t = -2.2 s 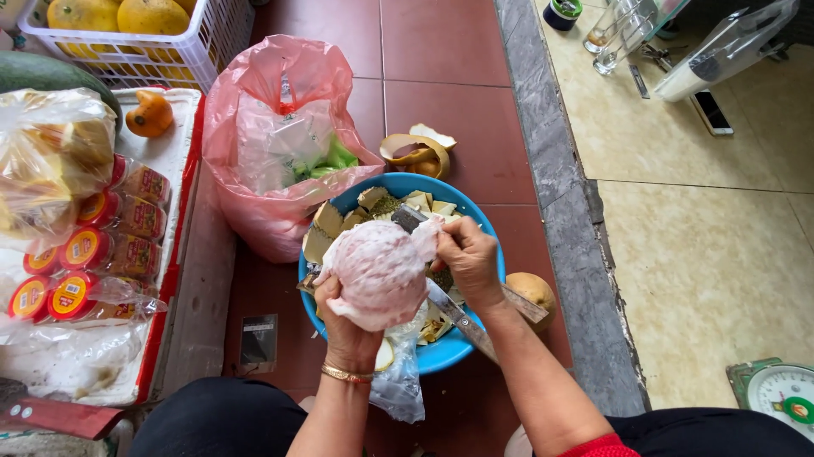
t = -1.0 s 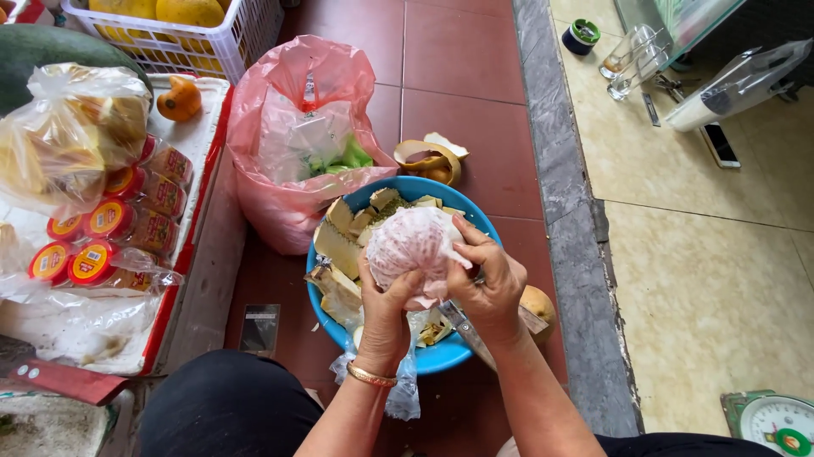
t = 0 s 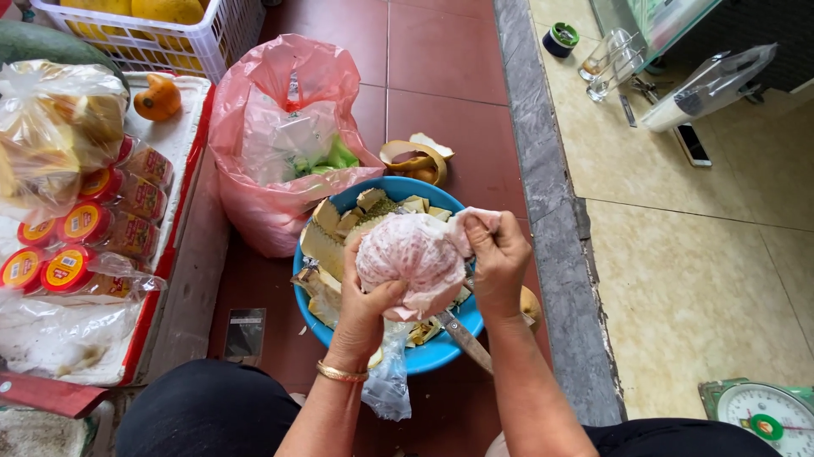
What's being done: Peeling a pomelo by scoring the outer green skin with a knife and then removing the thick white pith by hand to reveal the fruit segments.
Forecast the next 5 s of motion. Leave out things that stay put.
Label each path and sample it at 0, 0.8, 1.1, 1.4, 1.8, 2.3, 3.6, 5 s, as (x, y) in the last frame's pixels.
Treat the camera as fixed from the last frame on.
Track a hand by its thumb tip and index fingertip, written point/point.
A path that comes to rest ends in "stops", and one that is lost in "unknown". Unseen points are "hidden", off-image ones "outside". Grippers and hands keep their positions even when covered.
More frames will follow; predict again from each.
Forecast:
peeled pink pomelo: (407, 263) (414, 270) (420, 274) (416, 286) (383, 265) (408, 265) (430, 271) (416, 277)
pinkish-white pomelo pith: (473, 226) (489, 253) (488, 251) (483, 242) (428, 226) hidden hidden (411, 230)
left hand: (411, 286)/(372, 228) (419, 292)/(387, 233) (428, 304)/(392, 234) (392, 302)/(395, 249) (344, 281)/(357, 247) (405, 281)/(365, 222) (445, 301)/(405, 230) (427, 306)/(403, 239)
right hand: (475, 218)/(479, 238) (511, 254)/(495, 206) (457, 242)/(462, 243) (452, 233)/(462, 250) (413, 230)/(450, 195) (421, 291)/(427, 231) (449, 281)/(457, 238) (441, 279)/(433, 239)

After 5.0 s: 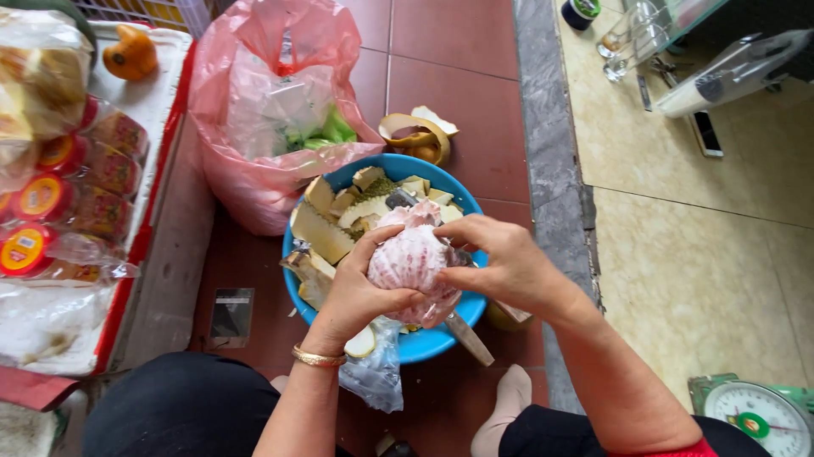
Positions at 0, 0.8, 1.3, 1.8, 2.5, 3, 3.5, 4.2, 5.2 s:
peeled pink pomelo: (412, 272) (425, 296) (430, 308) (393, 242) (385, 236) (398, 245) (396, 242) (382, 279) (402, 281)
left hand: (422, 303)/(399, 228) (432, 331)/(416, 249) (422, 348)/(415, 248) (398, 246)/(354, 211) (400, 241)/(342, 209) (394, 245)/(357, 211) (394, 257)/(347, 214) (337, 263)/(371, 237) (366, 294)/(378, 226)
right hand: (439, 275)/(433, 231) (462, 264)/(458, 253) (452, 221)/(452, 231) (443, 258)/(460, 200) (430, 248)/(437, 214) (473, 202)/(458, 215) (447, 222)/(441, 221) (406, 226)/(434, 203) (478, 282)/(462, 233)

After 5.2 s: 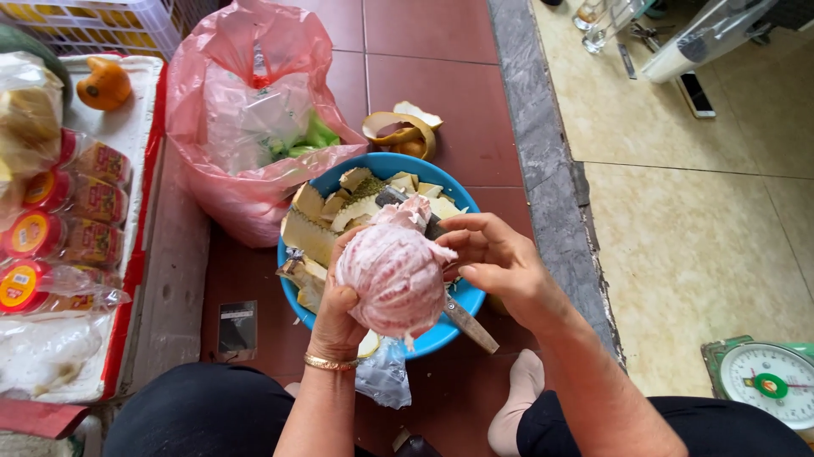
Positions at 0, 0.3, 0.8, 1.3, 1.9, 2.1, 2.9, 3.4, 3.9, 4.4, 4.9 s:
peeled pink pomelo: (390, 278) (384, 280) (351, 232) (355, 237) (354, 235) (352, 239) (402, 253) (404, 255) (392, 248) (393, 250) (406, 246)
left hand: (352, 294)/(363, 226) (337, 278)/(356, 226) (318, 233)/(311, 216) (340, 243)/(306, 223) (326, 242)/(310, 223) (306, 241)/(326, 218) (358, 248)/(400, 240) (378, 252)/(375, 224) (377, 262)/(356, 222) (381, 268)/(353, 222) (404, 252)/(372, 218)
right hand: (461, 272)/(444, 225) (430, 225)/(433, 231) (396, 259)/(411, 203) (411, 246)/(403, 221) (398, 232)/(403, 223) (416, 206)/(425, 223) (435, 301)/(424, 185) (409, 282)/(433, 209) (428, 252)/(425, 204) (418, 275)/(427, 199) (428, 264)/(433, 242)

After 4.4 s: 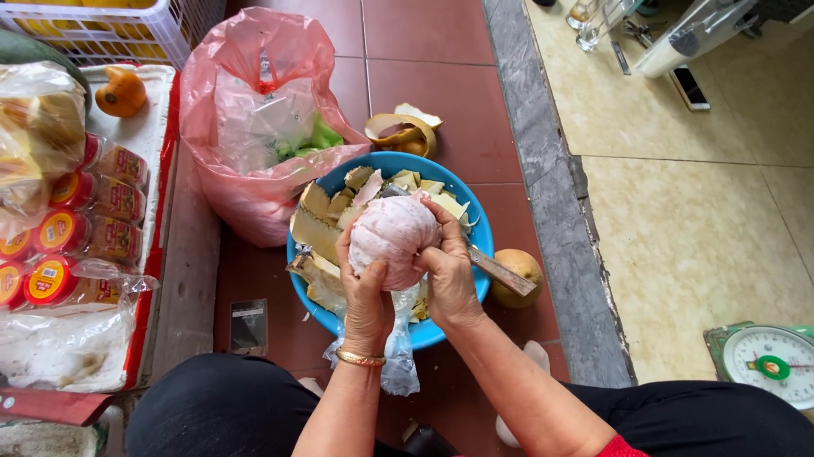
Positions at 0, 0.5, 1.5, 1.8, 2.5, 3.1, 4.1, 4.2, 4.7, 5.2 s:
peeled pink pomelo: (394, 241) (407, 239) (422, 257) (401, 245) (388, 247) (624, 287) (577, 293) (574, 293) (552, 286) (531, 275)
left hand: (383, 258)/(355, 218) (405, 243)/(373, 214) (456, 286)/(405, 240) (401, 254)/(356, 220) (353, 243)/(349, 228) (479, 255)/(471, 235) (579, 301)/(555, 250) (577, 303)/(550, 252) (550, 305)/(530, 247) (537, 274)/(498, 241)
right hand: (419, 265)/(425, 192) (429, 255)/(432, 233) (439, 262)/(455, 272) (429, 288)/(435, 289) (440, 254)/(455, 193) (640, 294)/(652, 274) (589, 299)/(594, 257) (589, 286)/(586, 254) (561, 303)/(576, 253) (538, 300)/(563, 248)

